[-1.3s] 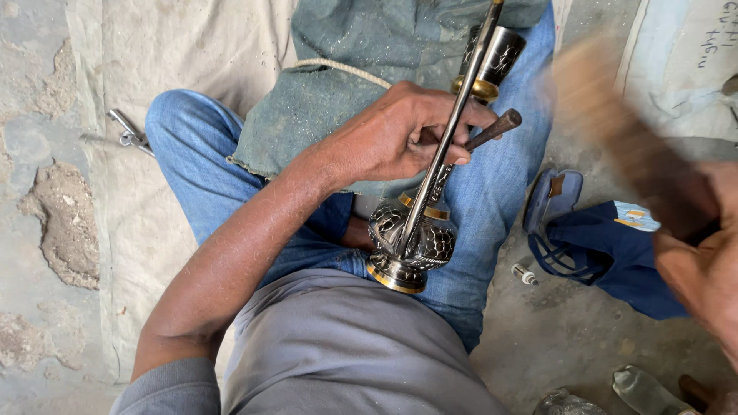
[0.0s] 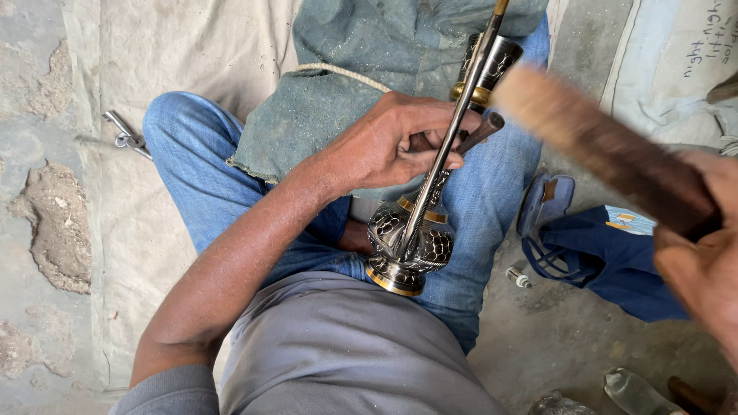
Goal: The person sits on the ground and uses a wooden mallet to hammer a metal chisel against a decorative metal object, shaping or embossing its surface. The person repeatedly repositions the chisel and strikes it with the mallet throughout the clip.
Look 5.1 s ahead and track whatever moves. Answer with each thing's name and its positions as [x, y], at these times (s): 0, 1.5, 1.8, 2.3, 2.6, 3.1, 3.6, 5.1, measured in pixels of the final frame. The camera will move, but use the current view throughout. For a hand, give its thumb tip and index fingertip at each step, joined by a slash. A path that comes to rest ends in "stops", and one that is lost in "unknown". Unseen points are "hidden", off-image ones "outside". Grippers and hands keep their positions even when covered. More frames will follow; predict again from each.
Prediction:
flat wooden mallet stick: [611, 150] [588, 144] [620, 139] [677, 113] [698, 107] [663, 103] [672, 94] [626, 71]
dark metal chisel: [473, 138] [460, 135] [469, 90] [478, 96] [483, 95] [482, 96] [483, 91] [492, 91]
engraved black and gold metal ewer: [427, 202] [425, 201] [422, 201] [413, 198] [412, 199] [413, 198] [413, 197] [423, 201]
left hand: [466, 168]/[484, 121] [446, 158]/[436, 138] [464, 125]/[464, 100] [465, 128]/[480, 90] [467, 126]/[484, 83] [466, 127]/[481, 87] [466, 124]/[482, 82] [484, 127]/[503, 70]
right hand: [671, 219]/[662, 183] [645, 219]/[657, 181] [577, 194]/[605, 154] [613, 189]/[658, 143] [623, 175]/[648, 146] [614, 187]/[625, 147] [608, 174]/[630, 125] [635, 147]/[633, 98]

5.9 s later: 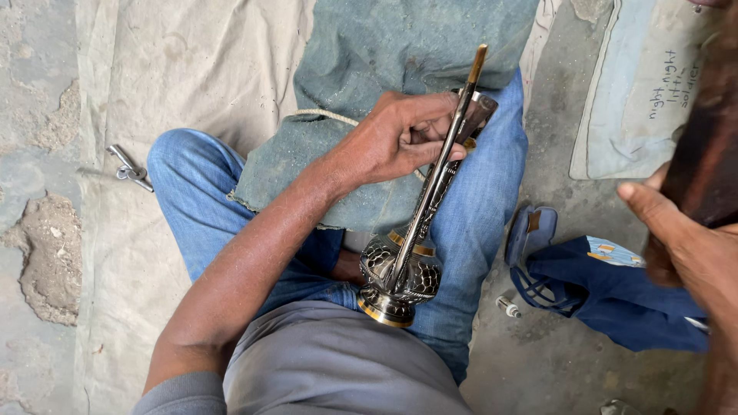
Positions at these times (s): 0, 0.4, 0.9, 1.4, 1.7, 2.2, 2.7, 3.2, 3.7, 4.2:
flat wooden mallet stick: [706, 156] [628, 125] [712, 201] [665, 215] [656, 212] [616, 140] [667, 139] [684, 139] [689, 133] [599, 148]
dark metal chisel: [470, 122] [469, 119] [456, 119] [467, 87] [475, 108] [487, 121] [488, 124] [490, 123] [492, 121] [491, 117]
left hand: [475, 153]/[486, 117] [471, 153]/[488, 105] [464, 142]/[482, 103] [471, 118]/[488, 83] [479, 141]/[485, 116] [486, 149]/[505, 116] [483, 154]/[501, 122] [488, 152]/[511, 118] [494, 152]/[517, 114] [495, 151]/[520, 106]
right hand: [628, 201]/[637, 177] [663, 190]/[671, 189] [662, 164]/[682, 155] [627, 204]/[659, 180] [584, 225]/[628, 193] [623, 217]/[637, 206] [630, 215]/[636, 197] [634, 214]/[639, 184] [652, 217]/[648, 184] [634, 203]/[642, 200]

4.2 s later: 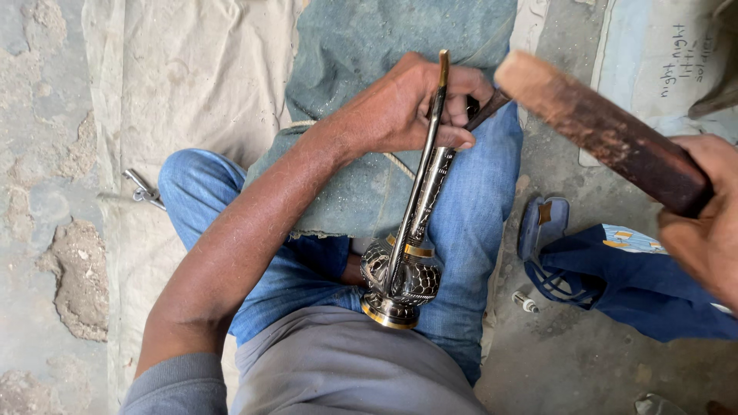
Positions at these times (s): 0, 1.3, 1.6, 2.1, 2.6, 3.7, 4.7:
flat wooden mallet stick: [605, 133] [613, 118] [599, 104] [616, 79] [728, 162] hidden [525, 219]
dark metal chisel: [484, 112] [472, 106] [468, 98] [461, 102] hidden hidden [440, 75]
engraved black and gold metal ewer: [415, 233] [421, 233] [419, 230] [419, 230] [425, 229] [419, 174] [401, 239]
left hand: [491, 146]/[512, 98] [491, 136]/[498, 97] [480, 133]/[488, 95] [471, 129]/[491, 74] [471, 117]/[487, 66] [418, 173]/[410, 159] [436, 106]/[448, 76]
right hand: [648, 187]/[655, 183] [688, 183]/[689, 149] [695, 193]/[664, 139] [688, 150]/[704, 120] [667, 137]/[679, 130] [488, 151]/[506, 134] [477, 253]/[487, 222]

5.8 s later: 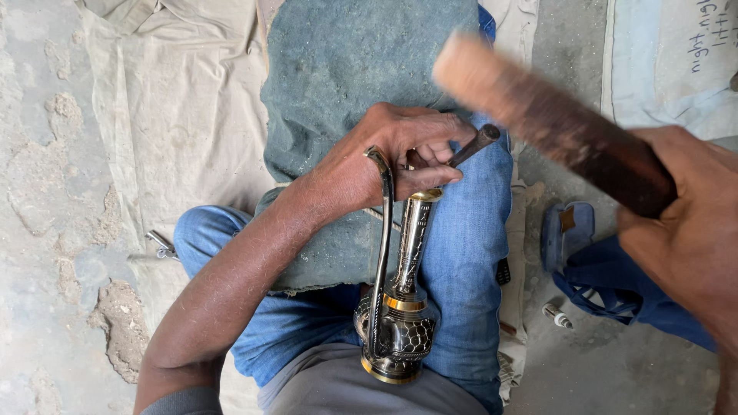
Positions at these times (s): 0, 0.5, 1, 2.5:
flat wooden mallet stick: [556, 124] [630, 90] [539, 89] [605, 78]
right hand: [624, 203]/[618, 159] [600, 183]/[600, 131] [615, 175]/[601, 130] [605, 160]/[613, 114]

